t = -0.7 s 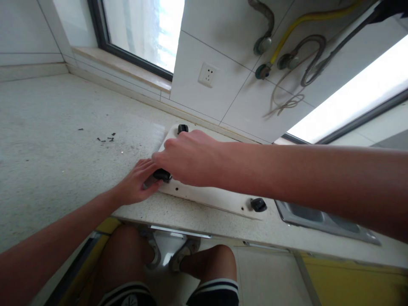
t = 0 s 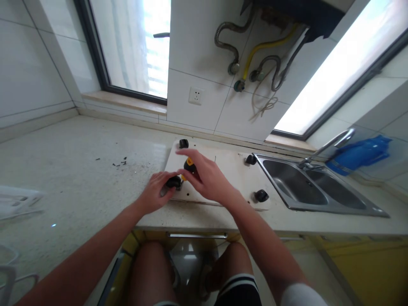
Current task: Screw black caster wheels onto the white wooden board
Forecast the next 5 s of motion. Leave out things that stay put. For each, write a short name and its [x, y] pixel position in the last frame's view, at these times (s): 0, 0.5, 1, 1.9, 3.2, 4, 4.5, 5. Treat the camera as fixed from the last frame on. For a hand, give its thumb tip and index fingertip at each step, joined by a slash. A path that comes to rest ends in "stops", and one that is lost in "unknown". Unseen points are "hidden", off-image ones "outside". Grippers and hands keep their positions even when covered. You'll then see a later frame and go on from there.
yellow and black screwdriver: [187, 168] [184, 173] [189, 167] [187, 171] [187, 171] [187, 172] [191, 173] [202, 192]
black caster wheel: [174, 182] [173, 185] [175, 184] [180, 185] [182, 187] [181, 191] [182, 191] [178, 194]
left hand: [173, 186]/[178, 175] [174, 186]/[179, 173] [170, 185]/[179, 172] [171, 184]/[179, 174] [173, 187]/[179, 176] [173, 187]/[181, 178] [175, 187]/[184, 178] [107, 165]/[114, 163]
right hand: [180, 170]/[176, 156] [174, 171]/[166, 160] [180, 165]/[181, 156] [178, 171]/[172, 156] [179, 170]/[171, 160] [180, 177]/[186, 168] [183, 173]/[192, 170] unknown

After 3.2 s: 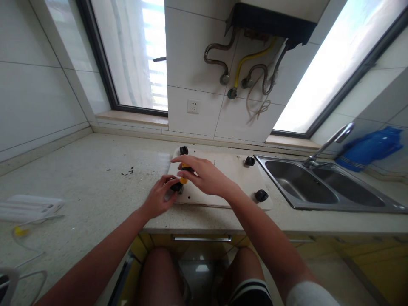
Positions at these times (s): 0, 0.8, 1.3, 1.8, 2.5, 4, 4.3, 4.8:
yellow and black screwdriver: [184, 174] [184, 176] [188, 176] [199, 193] [214, 217] [222, 210] [221, 213] [219, 215]
left hand: [174, 191]/[180, 181] [175, 192]/[182, 183] [176, 191]/[184, 182] [116, 176]/[122, 173] [121, 176]/[125, 179] [185, 171]/[185, 172] [187, 171]/[186, 171] [187, 173]/[187, 175]
right hand: [176, 174]/[170, 166] [178, 181]/[183, 172] [180, 176]/[189, 173] unknown

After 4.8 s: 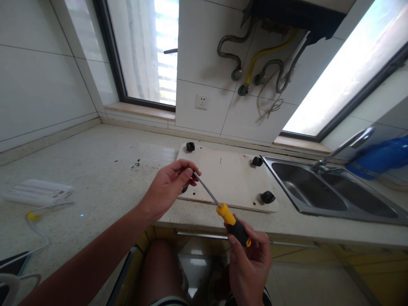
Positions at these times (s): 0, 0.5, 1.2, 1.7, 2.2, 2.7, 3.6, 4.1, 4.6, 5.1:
yellow and black screwdriver: [226, 213] [234, 206] [233, 198] [191, 180] [187, 178] [178, 174] [174, 176] [173, 177] [176, 171] [176, 172]
black caster wheel: [184, 188] [184, 188] [181, 181] [180, 178] [179, 178] [176, 183] [179, 184] [181, 184] stops
small black screw: [194, 173] [205, 163] [198, 198] hidden hidden hidden hidden hidden hidden hidden
left hand: [198, 169]/[196, 171] [194, 176]/[194, 162] [178, 183]/[187, 173] [178, 179]/[187, 172] [178, 180]/[187, 171] [179, 180]/[186, 176] [178, 182]/[183, 182] [186, 190]/[185, 180] [186, 185]/[185, 181] [186, 186]/[185, 181]
right hand: [231, 235]/[244, 233] [242, 227]/[251, 222] [242, 198]/[251, 189] [191, 185]/[194, 170] [186, 183]/[189, 171] [174, 177]/[171, 167] [171, 178]/[169, 168] [170, 178]/[163, 165] [170, 174]/[171, 161] [167, 177]/[168, 159]

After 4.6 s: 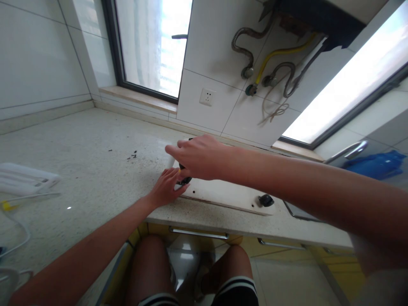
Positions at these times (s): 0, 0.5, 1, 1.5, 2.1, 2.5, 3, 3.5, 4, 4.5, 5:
yellow and black screwdriver: [181, 167] [181, 168] [181, 170] [180, 173] [180, 178] [180, 177] [179, 176] [179, 174] [203, 178] [220, 250] [226, 231]
left hand: [186, 182]/[185, 178] [186, 183]/[185, 178] [186, 182]/[186, 177] [186, 182]/[186, 178] [185, 182]/[185, 178] [184, 184]/[185, 181] [184, 183]/[184, 181] [185, 182]/[184, 179] [188, 188]/[188, 164] [129, 158]/[126, 159] [173, 154]/[167, 152]

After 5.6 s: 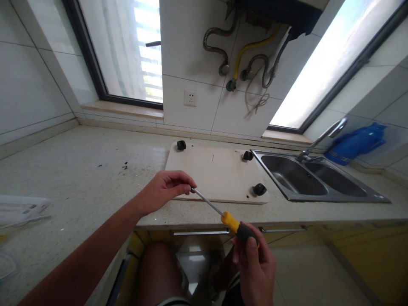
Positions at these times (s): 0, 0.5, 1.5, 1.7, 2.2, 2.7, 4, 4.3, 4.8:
yellow and black screwdriver: [229, 221] [230, 223] [216, 153] [191, 142] [178, 145] [174, 144] [171, 150] stops
black caster wheel: [176, 181] [176, 181] [183, 184] [181, 182] [179, 174] [176, 172] stops
small black screw: [192, 189] [192, 190] [184, 157] [179, 154] [173, 156] [168, 157] [164, 159] stops
left hand: [194, 189]/[195, 187] [192, 187]/[195, 190] [185, 189]/[187, 181] [183, 188]/[186, 183] [184, 190]/[189, 188] stops
right hand: [249, 237]/[241, 224] [241, 242]/[246, 229] [226, 148]/[230, 146] [188, 128]/[196, 135] [168, 138]/[183, 143] [167, 141]/[177, 145] [170, 151]/[162, 140] [171, 151]/[159, 140] [170, 150]/[165, 140]

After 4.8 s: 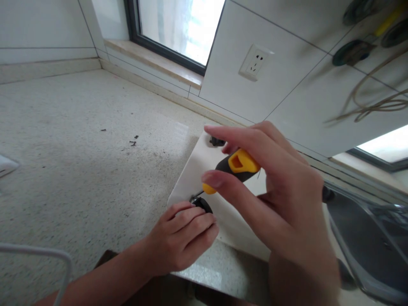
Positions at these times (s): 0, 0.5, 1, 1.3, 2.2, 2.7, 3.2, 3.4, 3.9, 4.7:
yellow and black screwdriver: [221, 173] [223, 169] [222, 175] [225, 173] [220, 178] [220, 180] [222, 185] [222, 180] [228, 184] [212, 185]
left hand: [206, 231]/[216, 228] [207, 231]/[218, 228] [208, 232]/[217, 230] [208, 232]/[216, 228] [208, 232]/[217, 228] [208, 232]/[216, 230] [207, 231]/[217, 230] [207, 231]/[216, 230] [206, 224]/[216, 226] [201, 219]/[216, 217]
right hand: [217, 172]/[211, 136] [213, 168]/[213, 134] [212, 183]/[202, 137] [220, 174]/[209, 144] [224, 171]/[207, 147] [204, 182]/[217, 168] [213, 187]/[200, 154] [202, 191]/[215, 165] [209, 179]/[222, 162] [204, 197]/[212, 159]

